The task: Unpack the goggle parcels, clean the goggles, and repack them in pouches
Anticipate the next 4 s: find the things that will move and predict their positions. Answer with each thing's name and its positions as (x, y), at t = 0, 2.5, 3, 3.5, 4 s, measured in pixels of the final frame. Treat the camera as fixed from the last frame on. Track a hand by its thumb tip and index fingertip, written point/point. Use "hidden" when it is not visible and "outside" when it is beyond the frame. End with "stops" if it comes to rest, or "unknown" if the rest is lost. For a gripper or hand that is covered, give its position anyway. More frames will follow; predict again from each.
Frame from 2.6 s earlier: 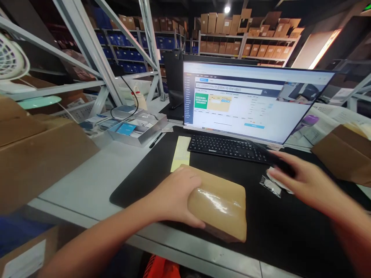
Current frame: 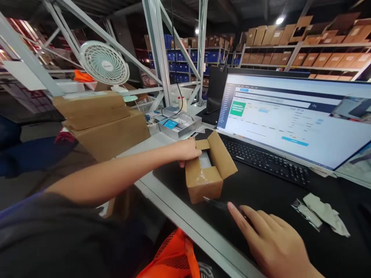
small brown cardboard box: (206, 170) (208, 168) (201, 165) (201, 165) (225, 187)
black utility knife: (225, 207) (248, 156) hidden hidden hidden
left hand: (200, 154)/(193, 146) (186, 141)/(192, 140) (180, 142)/(189, 144) (192, 151)/(201, 157) (205, 173)/(219, 176)
right hand: (252, 229)/(230, 206) (236, 142)/(236, 147) (202, 137)/(204, 140) (221, 186)/(224, 188) (244, 230)/(250, 236)

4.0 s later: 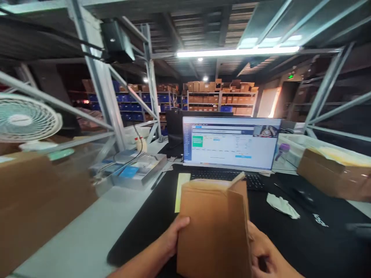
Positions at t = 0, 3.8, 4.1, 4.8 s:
small brown cardboard box: (213, 228) (123, 196) stops
silver printed box sleeve: hidden (236, 220) (232, 226) (213, 217)
left hand: (189, 221)/(203, 216) (211, 260)/(192, 201) (225, 235)/(218, 202) (206, 231)/(207, 199)
right hand: (246, 271)/(253, 275) (255, 243)/(257, 197) (257, 243)/(254, 194) (237, 240)/(234, 205)

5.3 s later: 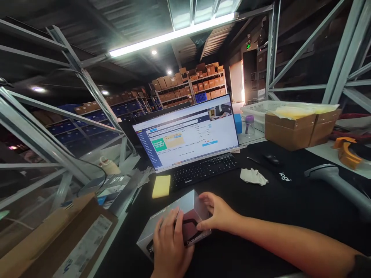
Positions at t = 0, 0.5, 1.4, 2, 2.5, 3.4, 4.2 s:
silver printed box sleeve: (173, 226) (176, 222) (186, 209) (159, 226) (122, 232) (121, 224) (121, 224)
silver inner box tray: hidden hidden (229, 191) (225, 200) (227, 213) (212, 255) (216, 251)
left hand: (187, 231)/(184, 212) (193, 227)/(190, 206) (168, 228)/(174, 196) (141, 254)/(137, 217) (107, 236)/(95, 217) outside (177, 273)/outside
right hand: (196, 231)/(197, 200) (201, 213)/(196, 204) (236, 182)/(235, 188) (248, 215)/(242, 171) (245, 226)/(242, 196) (259, 249)/(245, 262) (235, 208)/(231, 182)

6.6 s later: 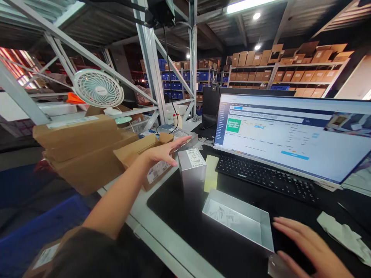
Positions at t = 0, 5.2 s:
left hand: (179, 164)/(192, 137) (307, 210)/(275, 175)

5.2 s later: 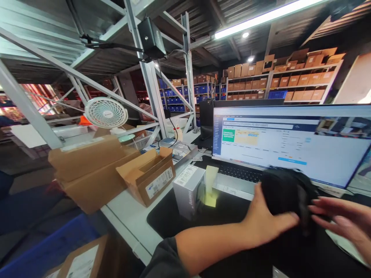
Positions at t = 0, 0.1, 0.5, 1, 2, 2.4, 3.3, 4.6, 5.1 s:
black goggle case: (287, 202) (275, 197) (260, 227) (235, 226) (260, 244) hidden hidden hidden hidden
grey drawstring pouch: hidden hidden (267, 205) (278, 216) (271, 218) (257, 182) (283, 203) (244, 191) (214, 238)
goggles in white wrapping: hidden hidden hidden hidden hidden hidden hidden (343, 182) (277, 201)
left hand: (300, 220)/(270, 184) (278, 197)/(263, 180) (269, 247)/(269, 237) (241, 237)/(237, 230) (252, 268)/(249, 221) (256, 187)/(246, 173) (270, 219)/(258, 182) (222, 185)/(223, 183) (234, 225)/(233, 197)

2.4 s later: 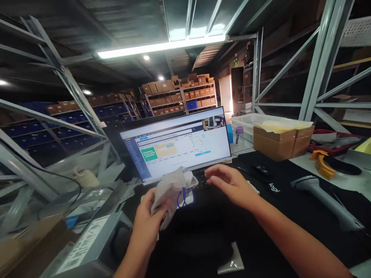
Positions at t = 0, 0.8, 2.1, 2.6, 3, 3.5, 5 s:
grey drawstring pouch: (172, 193) (192, 199) (164, 210) outside stops
goggles in white wrapping: hidden hidden (216, 160) (190, 200) (182, 236) (184, 250) (170, 227)
left hand: (172, 199)/(166, 189) (188, 220)/(177, 191) (141, 221)/(144, 217) (169, 252)/(156, 226) (177, 232)/(174, 220) (170, 239)/(171, 230) (158, 245)/(152, 234)
right hand: (207, 182)/(202, 175) (204, 192)/(199, 181) (225, 156)/(223, 153) (197, 203)/(198, 199) (193, 239)/(182, 237) (193, 239)/(175, 245) (203, 208)/(194, 217)

